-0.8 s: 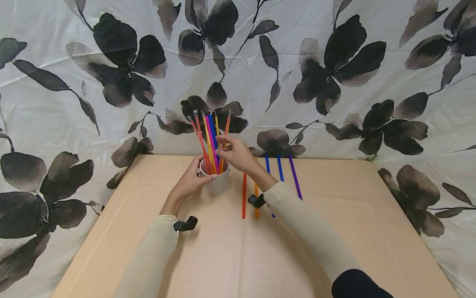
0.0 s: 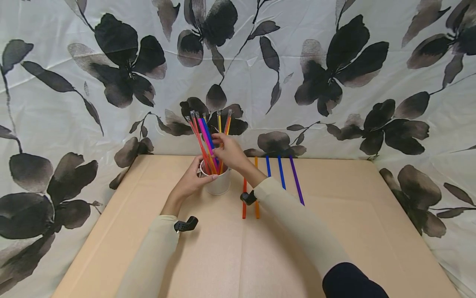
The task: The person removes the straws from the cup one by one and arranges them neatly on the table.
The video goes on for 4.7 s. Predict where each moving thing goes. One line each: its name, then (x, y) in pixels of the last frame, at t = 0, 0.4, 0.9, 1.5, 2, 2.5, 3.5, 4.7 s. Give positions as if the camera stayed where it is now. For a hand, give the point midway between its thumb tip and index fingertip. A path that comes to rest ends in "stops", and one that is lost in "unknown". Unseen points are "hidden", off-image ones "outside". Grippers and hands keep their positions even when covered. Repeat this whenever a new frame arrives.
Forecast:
blue straw: (210, 142) (207, 145) (209, 145) (215, 141) (219, 132) (231, 124) (254, 140) (285, 164)
right hand: (210, 142) (207, 150) (208, 149) (211, 140) (216, 129) (228, 121) (251, 133) (283, 153)

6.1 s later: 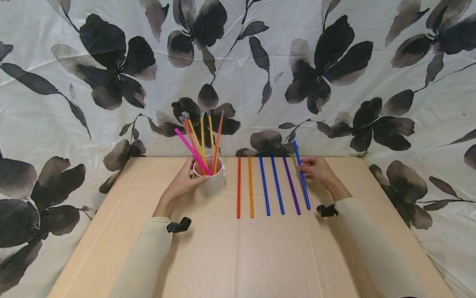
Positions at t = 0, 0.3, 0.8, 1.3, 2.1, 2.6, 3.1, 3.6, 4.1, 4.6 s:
right hand: (300, 164) (301, 168) (300, 173) (301, 173) (299, 169) (290, 161) (272, 157) (257, 155) (242, 158) (226, 159)

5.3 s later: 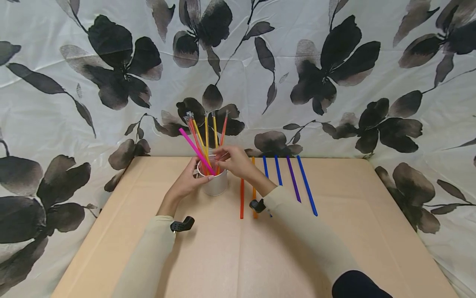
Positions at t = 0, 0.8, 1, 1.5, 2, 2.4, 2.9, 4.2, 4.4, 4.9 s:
pink straw: (198, 151) (198, 151) (197, 151) (195, 153) (197, 150) (204, 144) (212, 140) (231, 128) (235, 129) (250, 137)
right hand: (212, 159) (203, 159) (203, 159) (202, 162) (200, 161) (204, 154) (209, 147) (227, 136) (232, 136) (247, 142)

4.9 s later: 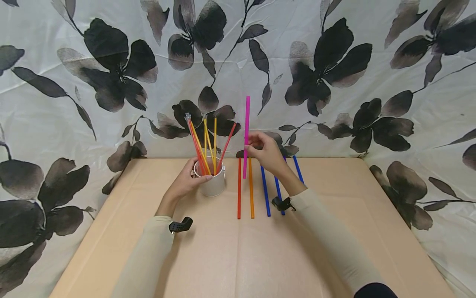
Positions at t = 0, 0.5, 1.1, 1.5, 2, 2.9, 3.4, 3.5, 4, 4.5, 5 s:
pink straw: (246, 137) (261, 146) (278, 152) (290, 156) (304, 164) (314, 179) (314, 183) stops
right hand: (244, 143) (260, 149) (277, 153) (290, 155) (305, 161) (314, 177) stops

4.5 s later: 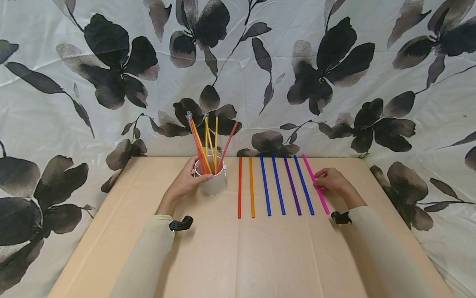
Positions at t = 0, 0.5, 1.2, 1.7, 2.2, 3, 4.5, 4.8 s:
thin red wrapped straw: (226, 147) (226, 147) (226, 147) (226, 147) (226, 147) (226, 147) (236, 140) (246, 134)
right hand: (314, 180) (314, 178) (299, 165) (280, 160) (260, 160) (232, 161) (232, 147) (241, 138)

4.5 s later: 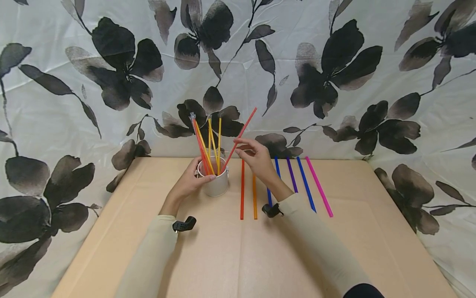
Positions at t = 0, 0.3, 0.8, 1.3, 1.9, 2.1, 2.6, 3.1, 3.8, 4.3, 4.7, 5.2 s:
thin red wrapped straw: (239, 140) (249, 134) (256, 140) (257, 159) (252, 180) (250, 188) (248, 195) (245, 207) (243, 212) stops
right hand: (235, 146) (245, 137) (252, 143) (255, 157) (248, 175) (246, 180) (245, 191) (241, 201) (239, 206) stops

